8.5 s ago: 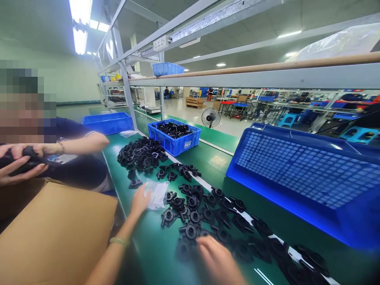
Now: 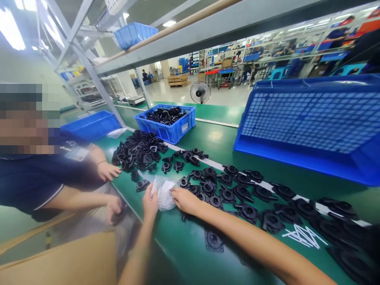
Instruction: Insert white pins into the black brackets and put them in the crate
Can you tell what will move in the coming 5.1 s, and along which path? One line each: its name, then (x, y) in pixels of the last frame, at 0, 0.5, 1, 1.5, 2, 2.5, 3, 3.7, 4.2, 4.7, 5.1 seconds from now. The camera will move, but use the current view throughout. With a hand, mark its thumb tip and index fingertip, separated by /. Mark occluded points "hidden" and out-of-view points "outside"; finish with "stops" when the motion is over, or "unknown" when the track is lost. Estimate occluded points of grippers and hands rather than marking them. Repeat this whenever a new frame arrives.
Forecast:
bunch of white pins: hidden hidden hidden (248, 201) (311, 233) hidden hidden hidden hidden hidden hidden
bunch of white pins: hidden hidden hidden hidden hidden hidden hidden hidden hidden (268, 202) (319, 231)

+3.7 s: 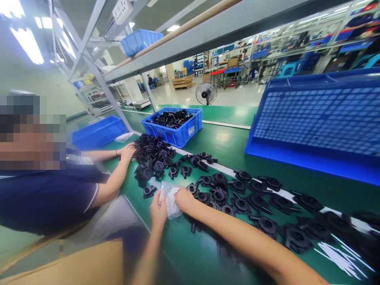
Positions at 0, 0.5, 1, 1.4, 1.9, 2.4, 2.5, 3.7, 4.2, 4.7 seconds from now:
clear plastic bag of pins: (171, 200) (170, 201) (170, 201) (170, 202) (169, 202) (169, 201) (170, 202) (184, 189) (186, 182) (186, 183)
bunch of white pins: hidden hidden (289, 215) (358, 254) hidden hidden hidden hidden hidden hidden
left hand: (164, 196)/(162, 189) (164, 197)/(162, 189) (164, 198)/(160, 191) (164, 198)/(159, 192) (165, 199)/(159, 193) (165, 199)/(160, 192) (165, 199)/(160, 191) (179, 184)/(175, 178) (182, 178)/(181, 174) (183, 178)/(182, 175)

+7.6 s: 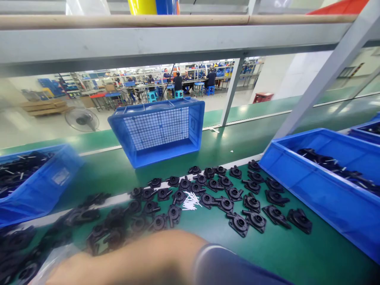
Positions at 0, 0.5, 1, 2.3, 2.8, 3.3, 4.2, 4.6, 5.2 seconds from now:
clear plastic bag of pins: hidden (61, 278) hidden (65, 271) (67, 269) (71, 269) (74, 269) (76, 267) (67, 267)
bunch of white pins: hidden hidden hidden hidden hidden hidden (181, 200) (180, 211) hidden

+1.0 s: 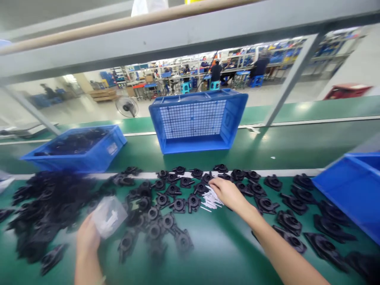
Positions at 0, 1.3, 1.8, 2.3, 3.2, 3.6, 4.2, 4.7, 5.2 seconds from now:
bunch of white pins: hidden hidden hidden hidden (204, 193) (202, 201) hidden hidden hidden
right hand: (213, 185)/(208, 186) (144, 223)/(139, 228) (109, 226)/(107, 223) (111, 224)/(109, 224) (206, 190)/(203, 192) (202, 195)/(198, 195) (145, 229)/(144, 230) (202, 253)/(200, 259) (222, 251)/(219, 256)

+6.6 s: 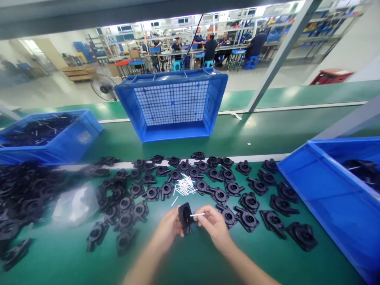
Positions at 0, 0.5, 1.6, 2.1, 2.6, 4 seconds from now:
black plastic bracket: (185, 218) (188, 220) (187, 220) (187, 212) hidden (205, 223)
white pin: (198, 215) (195, 216) (196, 216) hidden hidden (199, 223)
left hand: (182, 206)/(187, 215) (185, 208)/(189, 218) (185, 211)/(187, 223) (190, 214)/(182, 218) unknown
right hand: (198, 215)/(197, 217) (197, 216)/(196, 219) (196, 216)/(194, 219) (192, 223)/(187, 209) (192, 222)/(189, 215) (201, 206)/(194, 218)

